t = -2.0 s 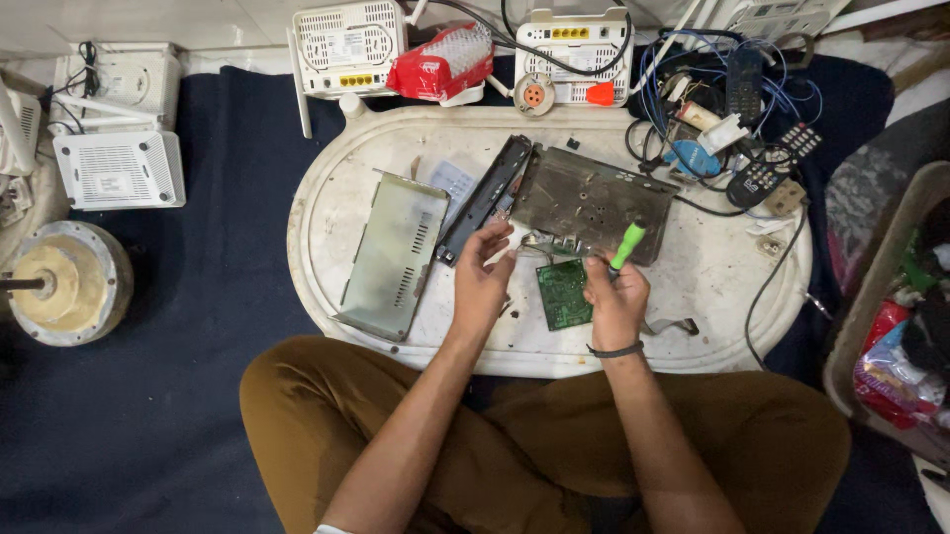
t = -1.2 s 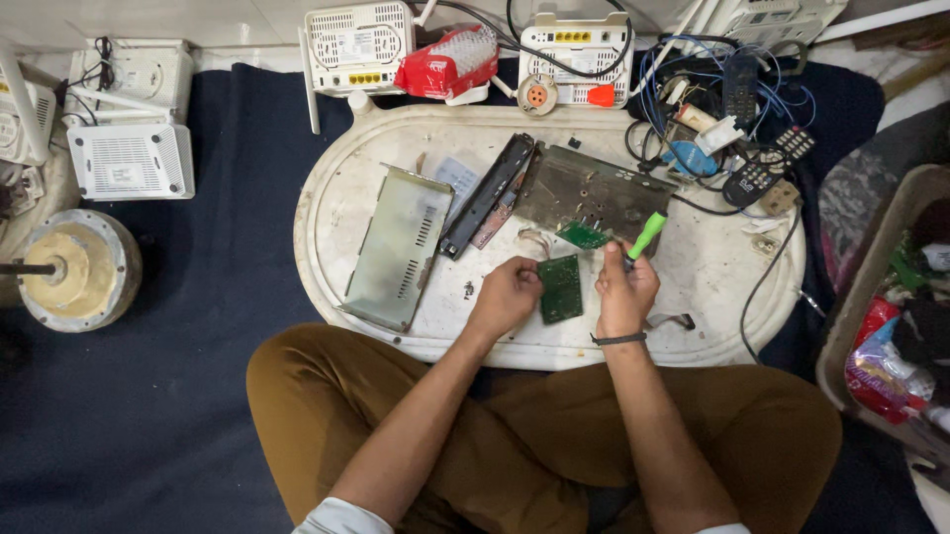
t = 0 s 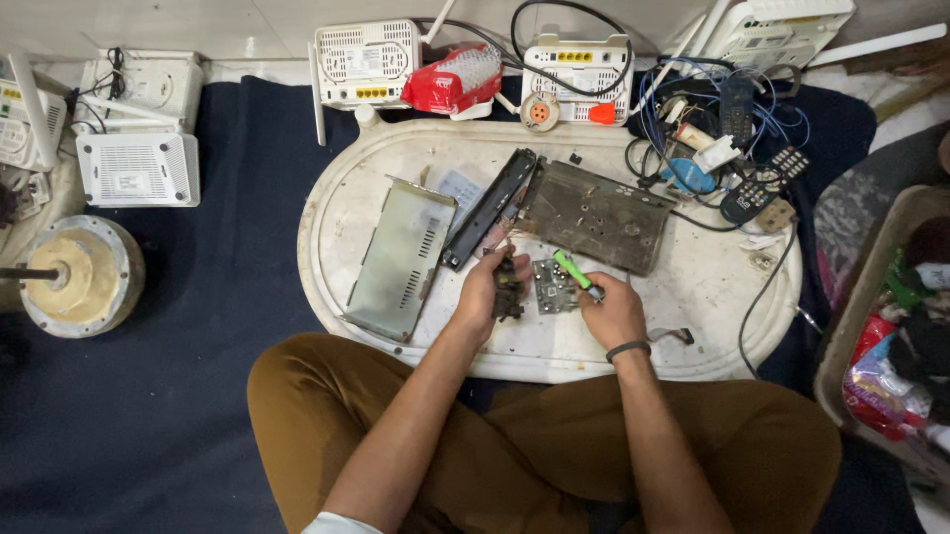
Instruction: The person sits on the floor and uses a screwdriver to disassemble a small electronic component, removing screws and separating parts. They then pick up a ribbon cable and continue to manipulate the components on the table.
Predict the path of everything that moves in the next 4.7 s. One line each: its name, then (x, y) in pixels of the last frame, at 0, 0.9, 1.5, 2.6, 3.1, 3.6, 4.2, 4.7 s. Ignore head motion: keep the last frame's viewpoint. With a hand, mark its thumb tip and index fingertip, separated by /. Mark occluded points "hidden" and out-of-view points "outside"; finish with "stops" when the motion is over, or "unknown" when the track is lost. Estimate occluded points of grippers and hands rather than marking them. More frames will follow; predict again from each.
green-handled screwdriver: (576, 273) (575, 266) (580, 264) (565, 275) (599, 257) (597, 257) (605, 263) (598, 267)
green circuit board with metal ports: (557, 286) (551, 284) (548, 265) (542, 264) (552, 261) (555, 265) (551, 267) (548, 269)
left hand: (503, 246)/(516, 248) (520, 264)/(489, 238) (536, 261)/(547, 254) (541, 270)/(545, 251) (553, 279)/(556, 265) (552, 279)/(555, 267) (548, 278)/(551, 265) (546, 278)/(550, 260)
right hand: (578, 293)/(580, 279) (570, 281)/(575, 272) (570, 280)/(575, 264) (560, 286)/(568, 271) (579, 280)/(573, 273) (572, 283)/(572, 275) (562, 291)/(573, 285) (558, 293)/(570, 290)

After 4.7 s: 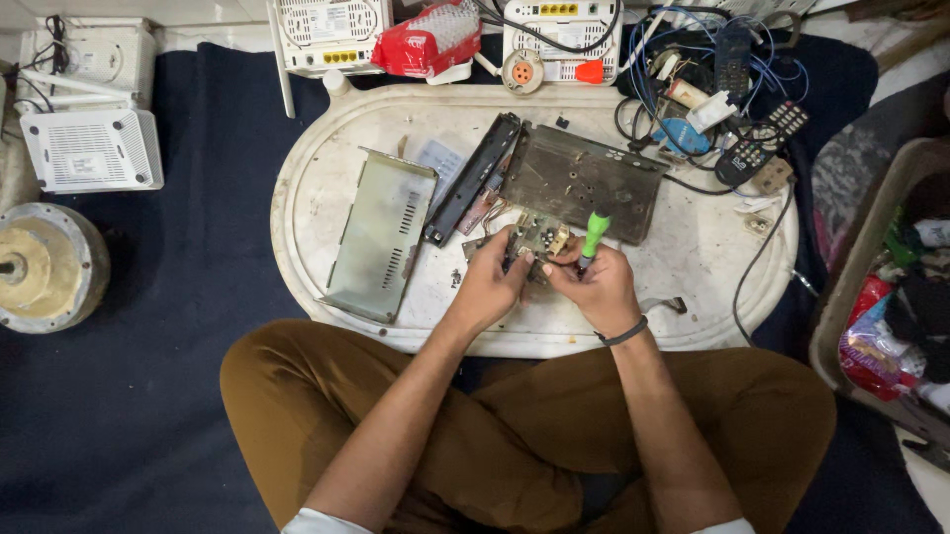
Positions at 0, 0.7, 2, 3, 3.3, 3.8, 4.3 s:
green-handled screwdriver: (591, 242) (569, 243) (576, 232) (665, 224) (638, 255) (624, 281) (627, 280)
green circuit board with metal ports: (537, 246) (525, 224) (517, 228) (542, 255) (542, 267) (535, 253) (538, 253)
left hand: (535, 256)/(539, 236) (522, 234)/(527, 209) (519, 237)/(521, 210) (537, 260)/(546, 238) (555, 268)/(555, 249) (551, 260)/(550, 227) (552, 263)/(553, 225)
right hand: (548, 271)/(561, 268) (541, 266)/(547, 252) (552, 257)/(551, 244) (655, 240)/(633, 225) (594, 255)/(614, 245) (567, 260)/(572, 251) (568, 258)/(575, 251)

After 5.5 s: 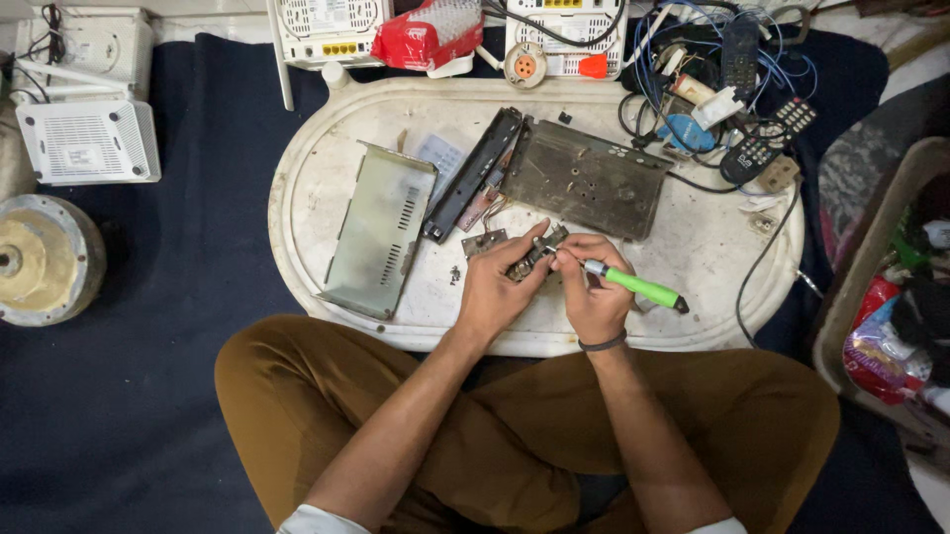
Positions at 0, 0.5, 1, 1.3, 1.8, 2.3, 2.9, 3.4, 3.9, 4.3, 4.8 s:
green-handled screwdriver: (619, 277) (613, 277) (611, 275) (611, 274) (601, 282) (596, 285) (655, 258) (649, 256) (652, 257) (640, 271) (637, 272)
green circuit board with metal ports: (536, 254) (534, 253) (532, 254) (533, 254) (535, 253) (527, 243) (522, 235) (538, 247) (547, 254) (548, 259) (546, 261)
left hand: (548, 262)/(545, 220) (544, 262)/(541, 220) (543, 261)/(539, 221) (545, 260)/(540, 220) (543, 261)/(539, 222) (535, 250)/(526, 213) (527, 241)/(514, 205) (543, 248)/(536, 214) (547, 262)/(545, 218) (549, 273)/(560, 238) (549, 273)/(561, 244)
right hand: (563, 254)/(571, 252) (559, 254)/(567, 252) (557, 253)/(564, 252) (556, 255)/(564, 252) (550, 248)/(561, 253) (549, 251)/(558, 251) (653, 263)/(646, 260) (643, 254)/(634, 250) (628, 239)/(624, 242) (591, 249)/(597, 244) (588, 256)/(597, 249)

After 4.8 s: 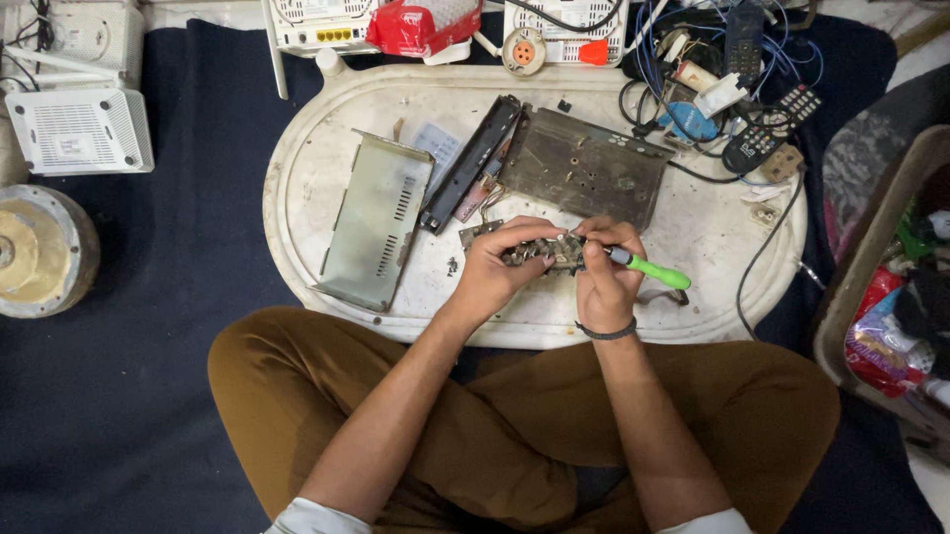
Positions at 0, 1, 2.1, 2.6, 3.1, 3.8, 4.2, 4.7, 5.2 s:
green-handled screwdriver: (640, 264) (649, 223) (585, 214) (602, 208) (614, 214) (590, 223) (592, 219) (618, 211) (632, 208)
green circuit board with metal ports: (546, 254) (538, 265) (534, 257) (547, 247) (560, 233) (559, 242) (554, 239) (567, 246) hidden
green and brown circuit board with wires: (478, 236) (478, 236) (478, 236) (478, 236) (500, 256) (516, 243) (504, 224) (518, 241) (529, 250)
left hand: (550, 265)/(561, 236) (531, 277)/(547, 245) (534, 263)/(529, 218) (523, 250)/(512, 206) (505, 293)/(492, 208) (530, 278)/(490, 189) (500, 233)/(513, 191) (491, 236)/(528, 226) (499, 250)/(544, 230)
right hand: (590, 248)/(598, 241) (612, 220)/(607, 220) (557, 233)/(558, 230) (578, 226)/(581, 224) (589, 231)/(596, 228) (576, 244)/(588, 235) (577, 238)/(594, 223) (588, 224)/(586, 220) (600, 222)/(594, 215)

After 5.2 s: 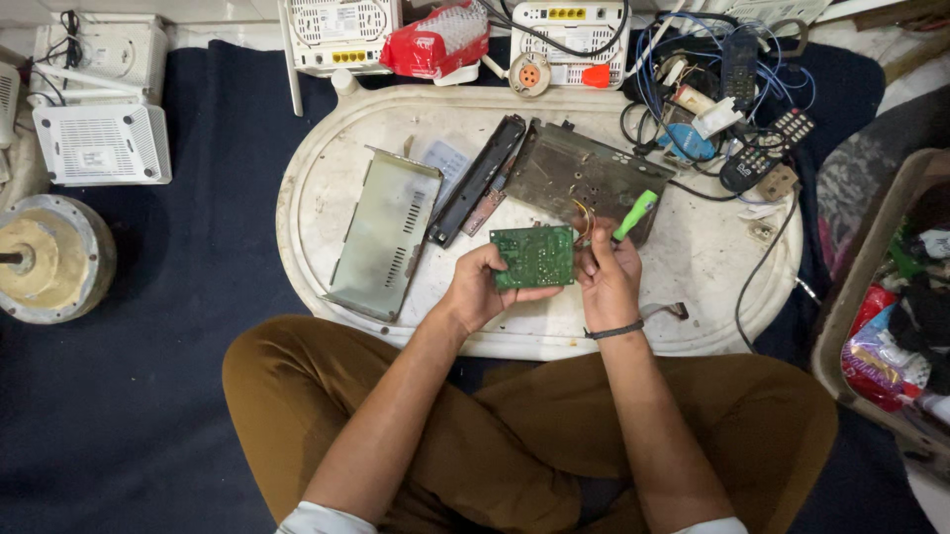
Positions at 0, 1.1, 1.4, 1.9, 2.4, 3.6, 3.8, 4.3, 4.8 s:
green-handled screwdriver: (631, 220) (618, 236) (610, 260) (621, 256) (632, 248) (566, 256) (581, 240) (601, 217) (581, 225)
green and brown circuit board with wires: (533, 257) (545, 258) (542, 259) (544, 266) (543, 260) (531, 262) (527, 262) (537, 268) (540, 276)
left hand: (502, 260)/(546, 241) (530, 246)/(545, 234) (543, 249)/(548, 241) (550, 262)/(553, 249) (528, 236)/(536, 234) (520, 228)/(524, 226) (508, 221)/(516, 223) (514, 226)/(536, 237) (550, 251)/(551, 215)
right hand: (601, 232)/(594, 226) (573, 254)/(576, 235) (561, 259)/(563, 245) (570, 255)/(569, 232) (584, 249)/(579, 222) (519, 286)/(544, 238) (558, 245)/(566, 229) (587, 236)/(573, 218) (569, 245)/(554, 232)

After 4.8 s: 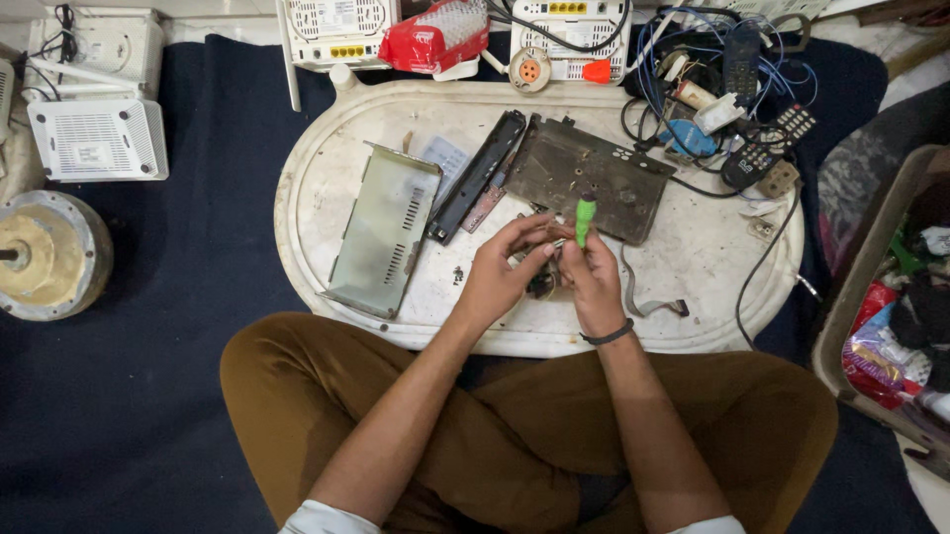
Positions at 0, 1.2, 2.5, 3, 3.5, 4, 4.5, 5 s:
green-handled screwdriver: (583, 224) (608, 274) (586, 281) (593, 281) (597, 268) (576, 264) (577, 280) (576, 288)
left hand: (552, 251)/(553, 214) (534, 244)/(528, 234) (539, 247)/(548, 227) (537, 241)/(549, 217) (530, 236)/(537, 214) (540, 246)/(542, 221) (541, 246)/(543, 224) (535, 240)/(543, 217)
right hand: (571, 244)/(556, 231) (575, 248)/(572, 227) (560, 255)/(562, 244) (567, 251)/(574, 231) (554, 262)/(551, 253) (553, 256)/(559, 229) (567, 245)/(564, 230) (560, 249)/(556, 237)

